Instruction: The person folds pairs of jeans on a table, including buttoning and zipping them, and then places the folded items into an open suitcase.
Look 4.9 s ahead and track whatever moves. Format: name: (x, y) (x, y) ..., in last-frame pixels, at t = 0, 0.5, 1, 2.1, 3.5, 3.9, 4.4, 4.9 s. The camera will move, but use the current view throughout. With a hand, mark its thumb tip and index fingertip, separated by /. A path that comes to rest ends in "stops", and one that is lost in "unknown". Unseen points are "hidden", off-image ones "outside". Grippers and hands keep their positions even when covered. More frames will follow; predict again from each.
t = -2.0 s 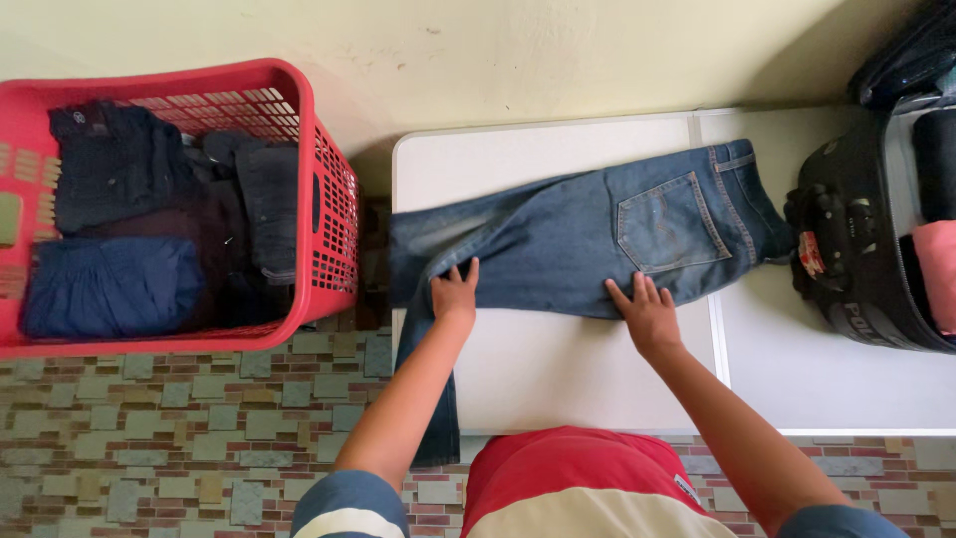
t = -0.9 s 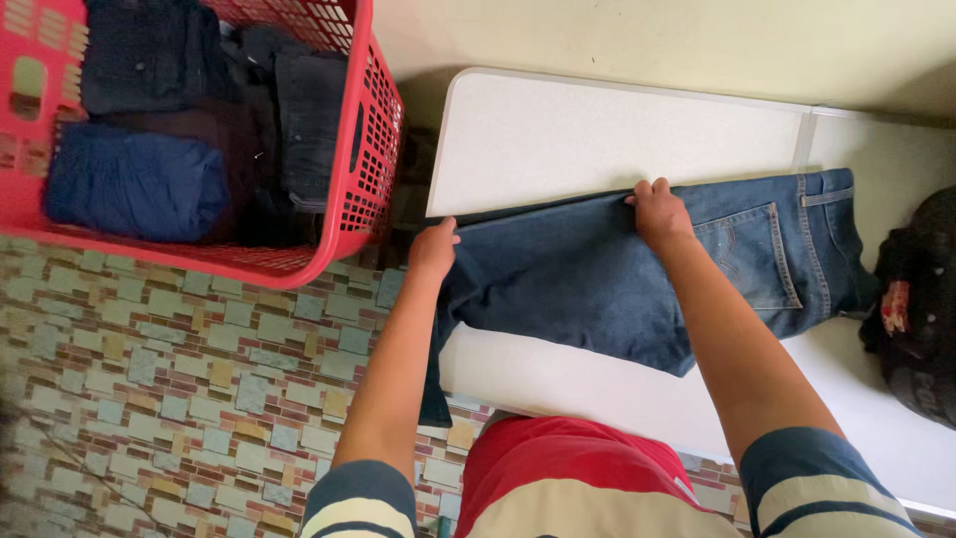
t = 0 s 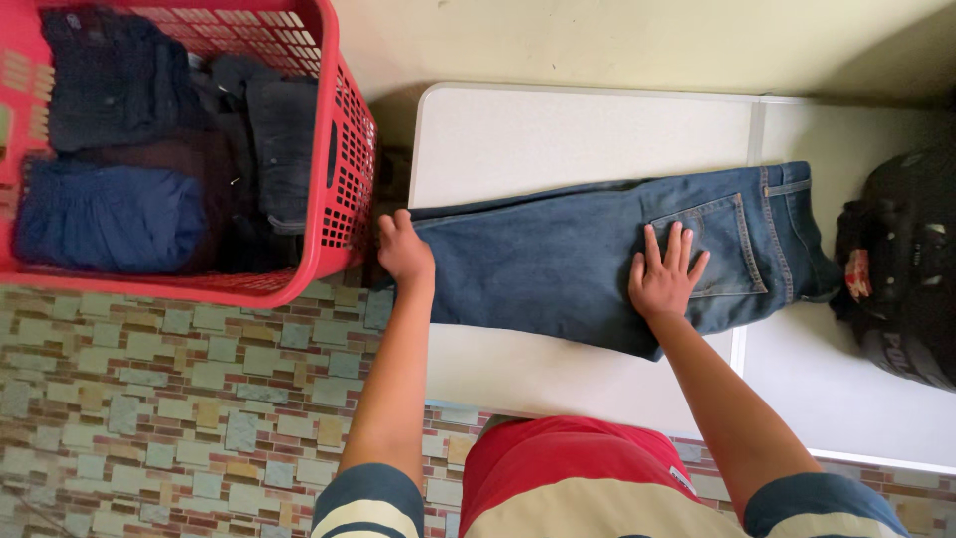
blue denim jeans: (597, 266) (605, 267) (600, 259) (609, 244) (591, 306) (598, 310) (581, 307) (580, 301)
left hand: (410, 236)/(406, 220) (481, 244)/(463, 210) (495, 219)/(470, 185) (496, 178)/(470, 177) (523, 304)/(509, 262) (574, 355)/(563, 303) (630, 375)/(607, 325) (624, 378)/(604, 331)
right hand: (636, 255)/(650, 225) (653, 248)/(671, 216) (608, 211)/(611, 179) (607, 157)/(623, 167) (684, 329)/(722, 307) (704, 333)/(747, 308) (701, 345)/(757, 311) (704, 342)/(780, 331)

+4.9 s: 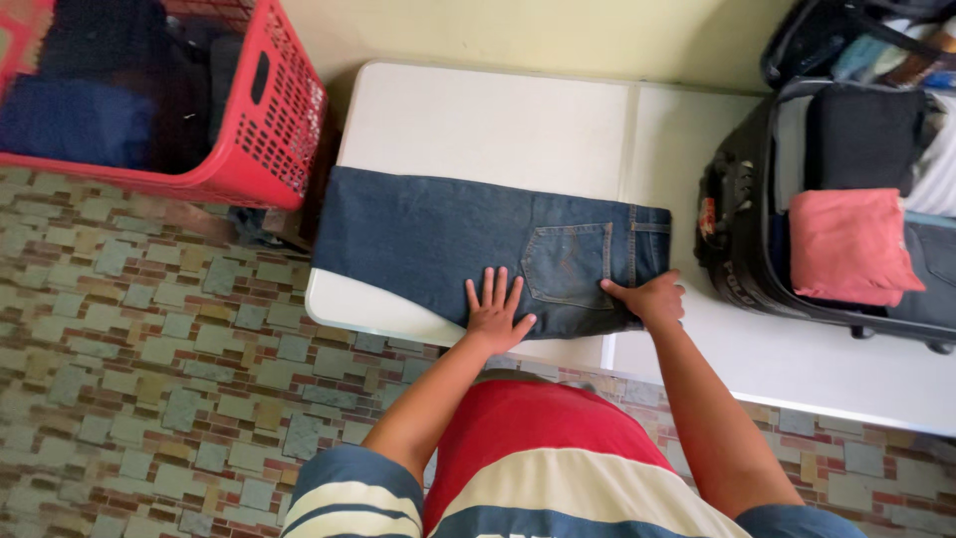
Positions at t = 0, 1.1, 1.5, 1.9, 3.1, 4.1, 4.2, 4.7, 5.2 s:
blue denim jeans: (496, 248) (508, 245) (505, 243) (502, 251) (507, 246) (513, 247) (517, 241) (533, 214) (525, 200)
left hand: (533, 318)/(518, 277) (483, 268)/(481, 229) (543, 319)/(552, 274) (557, 309)/(554, 268) (461, 247)/(455, 213) (485, 269)/(472, 233) (493, 269)/(485, 232) (539, 285)/(537, 248) (488, 285)/(484, 244)
right hand: (604, 286)/(673, 279) (648, 258)/(680, 268) (654, 262)/(688, 265) (647, 271)/(678, 264) (658, 275)/(692, 275) (603, 262)/(617, 270) (614, 263)/(627, 258) (678, 190)/(695, 174) (651, 176)/(677, 139)

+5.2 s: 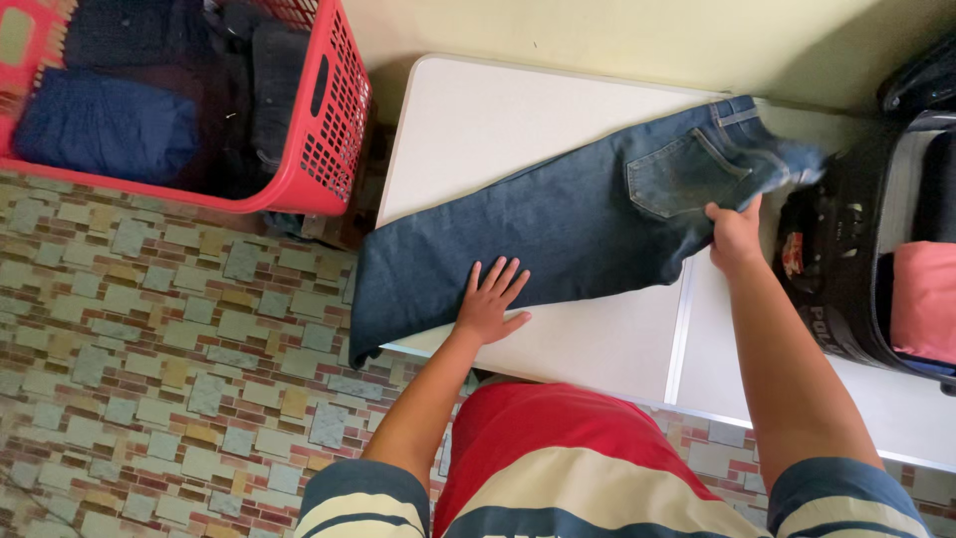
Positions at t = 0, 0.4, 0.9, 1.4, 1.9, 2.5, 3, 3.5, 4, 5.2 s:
blue denim jeans: (571, 227) (576, 227) (569, 224) (563, 227) (572, 222) (575, 222) (589, 213) (583, 214) (598, 221) (612, 198)
left hand: (529, 316)/(526, 272) (528, 316)/(527, 273) (527, 315)/(528, 272) (530, 303)/(538, 272) (527, 286)/(532, 269) (474, 291)/(495, 264) (501, 303)/(533, 275) (505, 275)/(504, 244) (477, 242)/(466, 238) (453, 257)/(438, 247)
right hand: (708, 211)/(739, 172) (723, 228)/(761, 221) (565, 286)/(578, 248) (582, 298)/(559, 268) (570, 312)/(553, 273) (619, 259)/(590, 241) (581, 286)/(563, 250) (574, 293)/(562, 266) (555, 167)/(553, 164) (510, 213)/(512, 206)

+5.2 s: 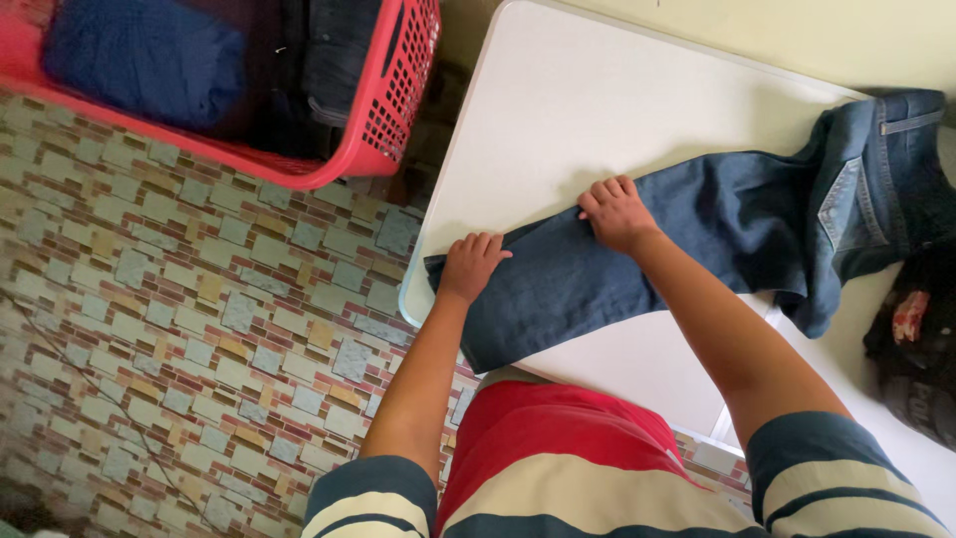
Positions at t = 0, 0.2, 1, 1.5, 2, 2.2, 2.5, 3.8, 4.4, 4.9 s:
left hand: (511, 253)/(497, 240) (506, 245)/(496, 247) (523, 254)/(519, 235) (508, 239)/(489, 240) (485, 219)/(463, 226) (496, 238)/(466, 235) (477, 231)/(465, 221) (507, 222)/(496, 200) (498, 227)/(512, 221) (476, 247)/(512, 250)
right hand: (583, 212)/(587, 203) (572, 218)/(572, 203) (587, 204)/(603, 190) (683, 154)/(702, 152) (694, 137)/(716, 145) (684, 148)/(708, 148) (689, 174)/(700, 156) (578, 293)/(564, 255) (509, 336)/(502, 309) (560, 331)/(556, 311)

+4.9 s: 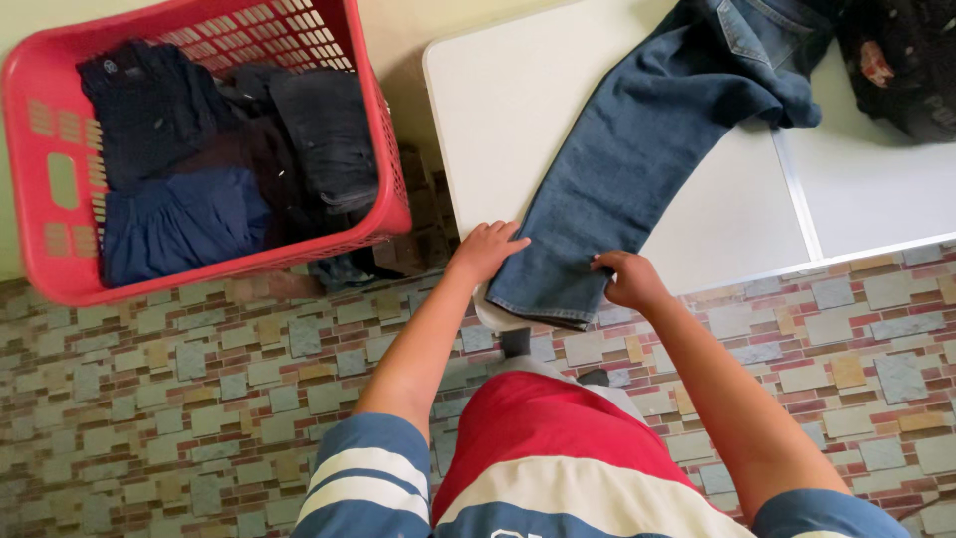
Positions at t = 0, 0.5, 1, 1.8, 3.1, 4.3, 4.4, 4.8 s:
blue denim jeans: (665, 120) (695, 106) (708, 99) (705, 96) (707, 126) (678, 135) stops
left hand: (496, 259)/(527, 243) (557, 204)/(544, 212) (577, 183)/(569, 172) (601, 217)/(606, 186) (580, 208)/(573, 190) (600, 185)/(606, 151) (619, 187)/(634, 154) (599, 175)/(589, 138)
right hand: (608, 284)/(594, 269) (648, 229)/(636, 230) (668, 213)/(659, 210) (615, 233)/(624, 197) (672, 229)/(655, 218) (655, 215)/(668, 212) (654, 215)/(667, 212) (650, 226)/(667, 223)

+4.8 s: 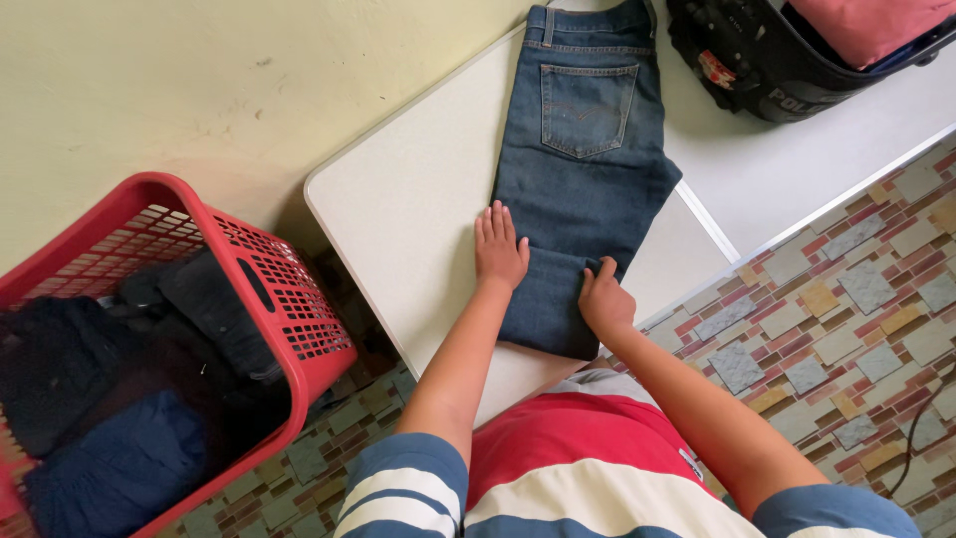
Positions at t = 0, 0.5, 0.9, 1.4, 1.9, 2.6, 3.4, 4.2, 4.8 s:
blue denim jeans: (580, 185) (590, 175) (600, 174) (591, 200) (582, 209) (584, 211) (576, 229) (574, 227) (572, 219)
left hand: (525, 239)/(502, 208) (533, 332)/(529, 266) (512, 311)/(530, 289) (540, 246)/(526, 235) (515, 264)/(502, 260) (525, 274)/(507, 266) (511, 306)/(504, 285) (516, 303)/(505, 279) (512, 323)/(524, 300)
right hand: (588, 274)/(604, 264) (580, 360)/(566, 295) (606, 316)/(592, 286) (635, 231)/(633, 227) (602, 251)/(640, 235) (616, 263)/(643, 244) (631, 282)/(623, 287) (618, 288)/(632, 255) (624, 326)/(608, 288)

